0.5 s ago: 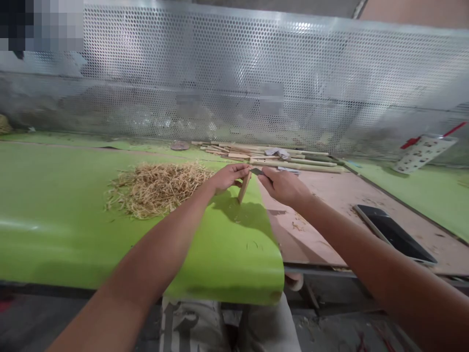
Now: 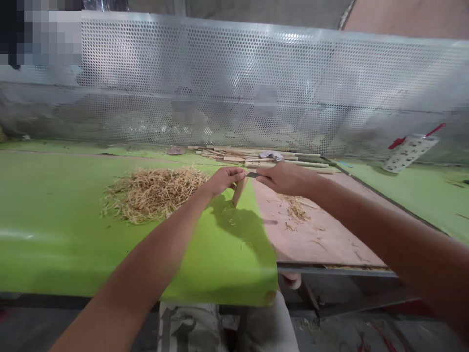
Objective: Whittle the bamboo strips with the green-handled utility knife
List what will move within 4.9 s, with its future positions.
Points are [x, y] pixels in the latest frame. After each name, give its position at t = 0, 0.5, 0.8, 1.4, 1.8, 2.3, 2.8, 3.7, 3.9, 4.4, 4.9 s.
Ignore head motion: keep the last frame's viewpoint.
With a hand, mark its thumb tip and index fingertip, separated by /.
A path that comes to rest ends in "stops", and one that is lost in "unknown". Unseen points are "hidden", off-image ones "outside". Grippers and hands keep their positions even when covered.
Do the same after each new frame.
green-handled utility knife: [257, 175] [258, 172] [259, 185] [254, 177] [250, 187] [249, 204] [254, 179] [251, 171] [251, 174] [250, 178] [249, 184]
left hand: [247, 174]/[247, 180] [249, 175]/[249, 178] [251, 181]/[253, 181] [246, 174]/[249, 175] [244, 173]/[247, 174] [241, 171]/[244, 169] [237, 167]/[238, 166] [239, 170]/[241, 166] stops
right hand: [255, 179]/[259, 181] [255, 173]/[262, 172] [259, 184]/[264, 185] [252, 180]/[255, 185] [249, 188]/[253, 193] [249, 206]/[251, 205] [255, 181]/[257, 185] [249, 175]/[253, 182] [250, 176]/[254, 182] [249, 181]/[255, 186] [248, 186]/[252, 190]

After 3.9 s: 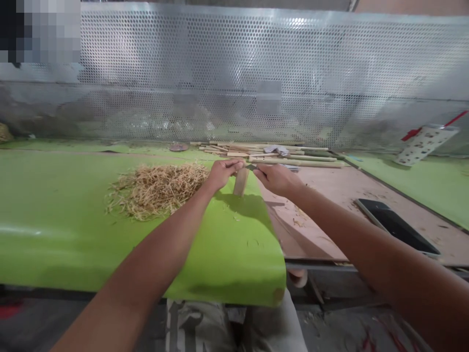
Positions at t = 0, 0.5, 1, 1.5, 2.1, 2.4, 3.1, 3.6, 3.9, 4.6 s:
short flat bamboo strip: [240, 181] [241, 180] [241, 178] [243, 176] [240, 178] [239, 179] [240, 178] [240, 179] [245, 178] [252, 175]
green-handled utility knife: [256, 167] [255, 172] [254, 178] [249, 193] [256, 174] [253, 169] [253, 176] [253, 177] [250, 191] [261, 162]
left hand: [245, 163]/[246, 160] [246, 163]/[247, 160] [246, 162]/[247, 159] [245, 161]/[246, 157] [242, 161]/[243, 158] [242, 162]/[243, 159] [242, 163]/[244, 158] [242, 162]/[243, 158] [245, 163]/[246, 159] [245, 155]/[243, 151]
right hand: [255, 169]/[259, 176] [254, 175]/[260, 180] [253, 179]/[257, 184] [248, 195]/[253, 196] [254, 177]/[255, 179] [252, 172]/[256, 176] [250, 178]/[257, 184] [251, 179]/[255, 185] [249, 194]/[253, 196] [254, 163]/[256, 169]

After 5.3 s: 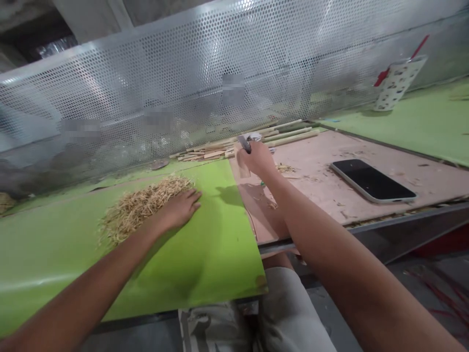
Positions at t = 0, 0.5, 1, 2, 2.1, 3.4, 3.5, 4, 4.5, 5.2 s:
short flat bamboo strip: [243, 162] [257, 141] [223, 167] [217, 170] [216, 168] [214, 170] [213, 170] [211, 174] [213, 175] [208, 175]
green-handled utility knife: [247, 147] [267, 125] [233, 153] [228, 176] [227, 174] [227, 173] [227, 175] [225, 173] [226, 167] [229, 164]
left hand: [204, 205]/[206, 195] [264, 208]/[268, 203] [217, 157]/[220, 162] [228, 179]/[221, 175] [227, 178]/[220, 175] [226, 177]/[218, 178] [226, 177]/[218, 178] [224, 175]/[217, 183] [222, 172]/[217, 183] [209, 169]/[208, 167]
right hand: [243, 151]/[244, 157] [263, 132]/[261, 137] [226, 154]/[228, 161] [228, 179]/[232, 178] [228, 177]/[232, 177] [227, 177]/[232, 177] [227, 177]/[232, 176] [228, 175]/[232, 176] [228, 171]/[231, 173] [229, 169]/[232, 168]

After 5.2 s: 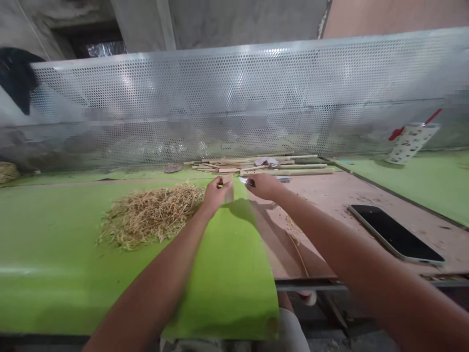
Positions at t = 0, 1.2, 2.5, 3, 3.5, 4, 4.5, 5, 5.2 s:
short flat bamboo strip: [228, 189] [235, 180] [235, 186] [239, 179] [235, 176] [232, 185] [233, 187] [237, 182] [237, 182]
green-handled utility knife: [249, 182] [239, 190] [253, 183] [298, 203] [241, 185] [238, 191] [242, 183] [243, 190] [242, 190]
left hand: [231, 183]/[230, 181] [242, 192]/[236, 198] [237, 187]/[233, 198] [242, 190]/[241, 191] [241, 187]/[237, 189] [239, 190]/[233, 198] [240, 186]/[237, 198] [240, 193]/[240, 190] [245, 190]/[241, 195]
right hand: [249, 187]/[251, 187] [238, 195]/[243, 164] [256, 188]/[253, 180] [295, 213]/[294, 210] [241, 190]/[241, 165] [243, 190]/[242, 182] [246, 186]/[246, 182] [242, 195]/[244, 169] [241, 196]/[240, 172]

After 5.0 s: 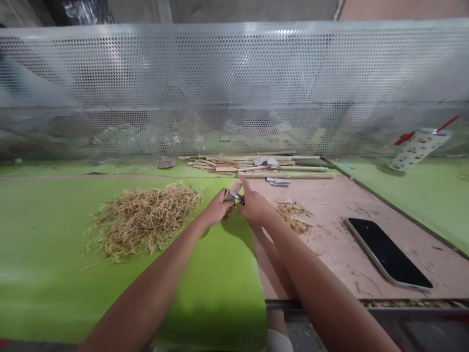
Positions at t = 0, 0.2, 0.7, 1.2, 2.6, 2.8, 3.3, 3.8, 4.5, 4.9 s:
short flat bamboo strip: [234, 190] [234, 191] [232, 196] [235, 194] [226, 195] stops
left hand: [236, 202]/[236, 198] [242, 201]/[237, 204] [237, 198]/[231, 210] [242, 203]/[238, 204] [239, 208]/[232, 202] [238, 205]/[232, 200] [236, 202]/[231, 203] [239, 203]/[232, 207] [232, 205]/[229, 195] [225, 203]/[226, 195]
right hand: [239, 203]/[241, 175] [237, 205]/[237, 178] [239, 199]/[239, 193] [238, 206]/[237, 186] [236, 209]/[232, 186] [236, 205]/[233, 191] [237, 203]/[234, 193] [237, 202]/[233, 194] [245, 199]/[243, 191] [241, 198]/[241, 189]

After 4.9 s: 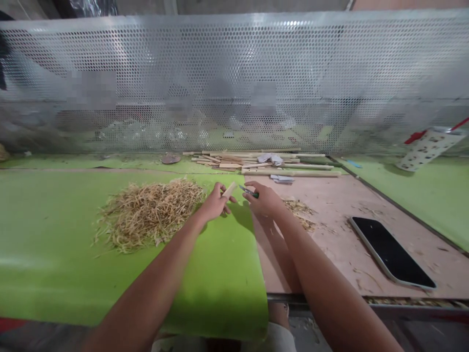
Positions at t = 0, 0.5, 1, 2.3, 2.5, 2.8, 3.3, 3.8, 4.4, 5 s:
short flat bamboo strip: [228, 193] [231, 194] [230, 196] [226, 205] [228, 201] [228, 202] [224, 200] [230, 194] stops
green-handled utility knife: [252, 193] [241, 197] [237, 191] [237, 195] [237, 200] [236, 197] [250, 191] [242, 198] stops
left hand: [229, 199]/[230, 191] [244, 201]/[239, 201] [240, 195]/[235, 205] [241, 200]/[237, 200] [241, 203]/[236, 201] [240, 201]/[238, 202] [232, 198]/[231, 189] [240, 200]/[237, 195] [238, 197]/[229, 201] [240, 196]/[230, 205]
right hand: [244, 194]/[245, 185] [241, 202]/[236, 186] [241, 195]/[239, 189] [241, 200]/[238, 185] [238, 204]/[236, 181] [240, 198]/[237, 187] [249, 194]/[249, 183] [240, 203]/[238, 184] [241, 200]/[239, 193] [244, 200]/[242, 198]

